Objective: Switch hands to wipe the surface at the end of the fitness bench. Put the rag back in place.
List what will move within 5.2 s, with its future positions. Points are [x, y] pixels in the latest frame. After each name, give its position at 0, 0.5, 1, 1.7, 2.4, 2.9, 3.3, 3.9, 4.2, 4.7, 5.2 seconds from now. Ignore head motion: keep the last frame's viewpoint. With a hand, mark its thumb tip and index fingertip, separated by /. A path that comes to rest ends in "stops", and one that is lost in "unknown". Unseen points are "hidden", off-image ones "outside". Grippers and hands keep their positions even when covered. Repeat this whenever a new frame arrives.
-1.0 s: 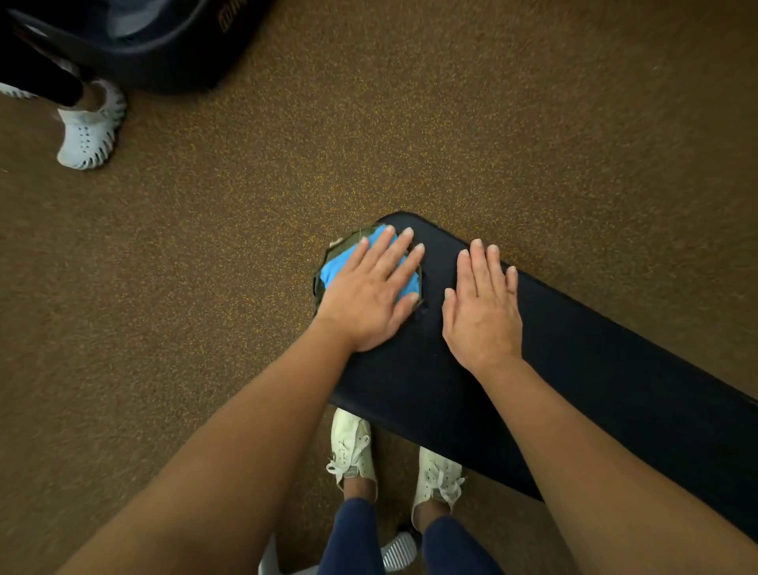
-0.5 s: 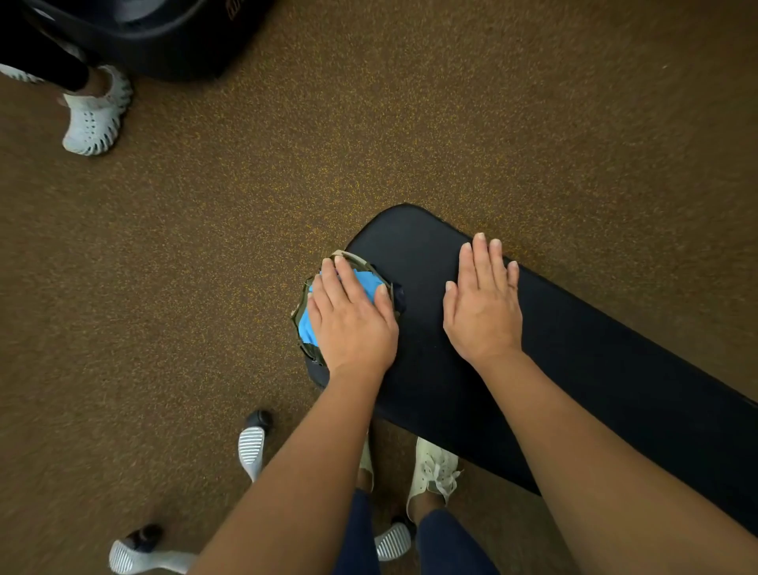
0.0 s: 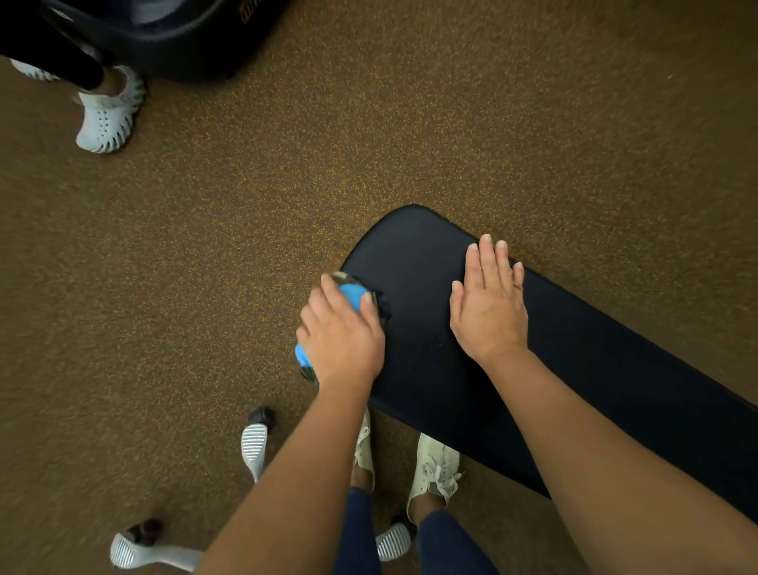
blue and olive cleaning rag: [339, 325] [339, 341] [347, 320] [378, 348] [351, 294] [352, 289] [339, 336] [357, 325] [384, 334] [426, 333] [429, 331]
left hand: [365, 297]/[325, 284] [367, 321]/[329, 299] [385, 307]/[346, 272] [425, 368]/[407, 319] [384, 292]/[368, 249] [379, 269]/[345, 236] [357, 307]/[316, 288] [399, 329]/[377, 285] [426, 350]/[419, 308] [469, 322]/[462, 289] [383, 310]/[378, 275]
right hand: [460, 280]/[478, 244] [459, 282]/[478, 244] [460, 282]/[479, 244] [460, 282]/[478, 244] [460, 282]/[478, 244] [460, 282]/[478, 244] [460, 281]/[479, 242] [460, 281]/[479, 243] [460, 280]/[479, 243] [490, 286]/[490, 265] [404, 347]/[407, 305]

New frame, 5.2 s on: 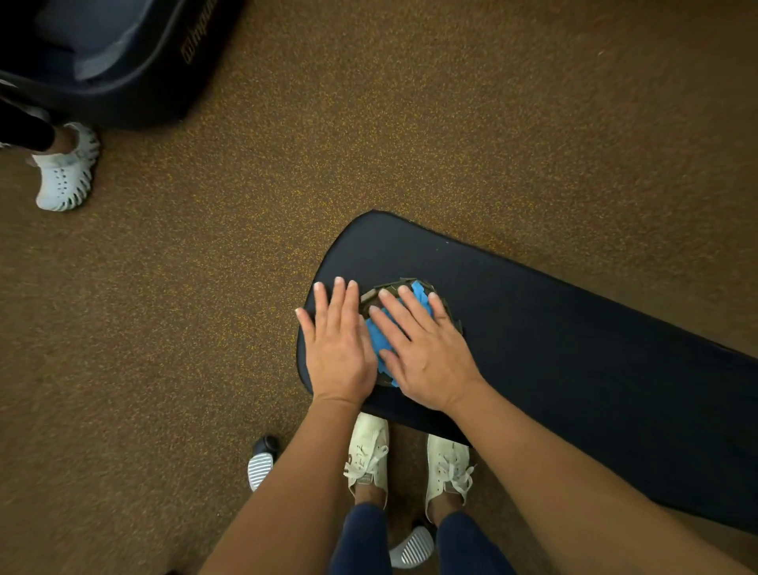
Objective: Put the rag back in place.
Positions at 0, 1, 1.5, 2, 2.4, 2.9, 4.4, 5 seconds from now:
blue and olive cleaning rag: [406, 330] [448, 283] [449, 309] [425, 343] [458, 297] [653, 294] outside outside
left hand: [358, 317]/[348, 284] [352, 318]/[339, 288] [353, 317]/[338, 287] [355, 317]/[339, 289] [420, 310]/[407, 275] [642, 294]/[622, 254] outside outside
right hand: [384, 349]/[381, 308] [406, 289]/[416, 253] [414, 322]/[423, 282] [426, 364]/[402, 338] [462, 309]/[474, 265] [733, 290]/[687, 266] outside outside

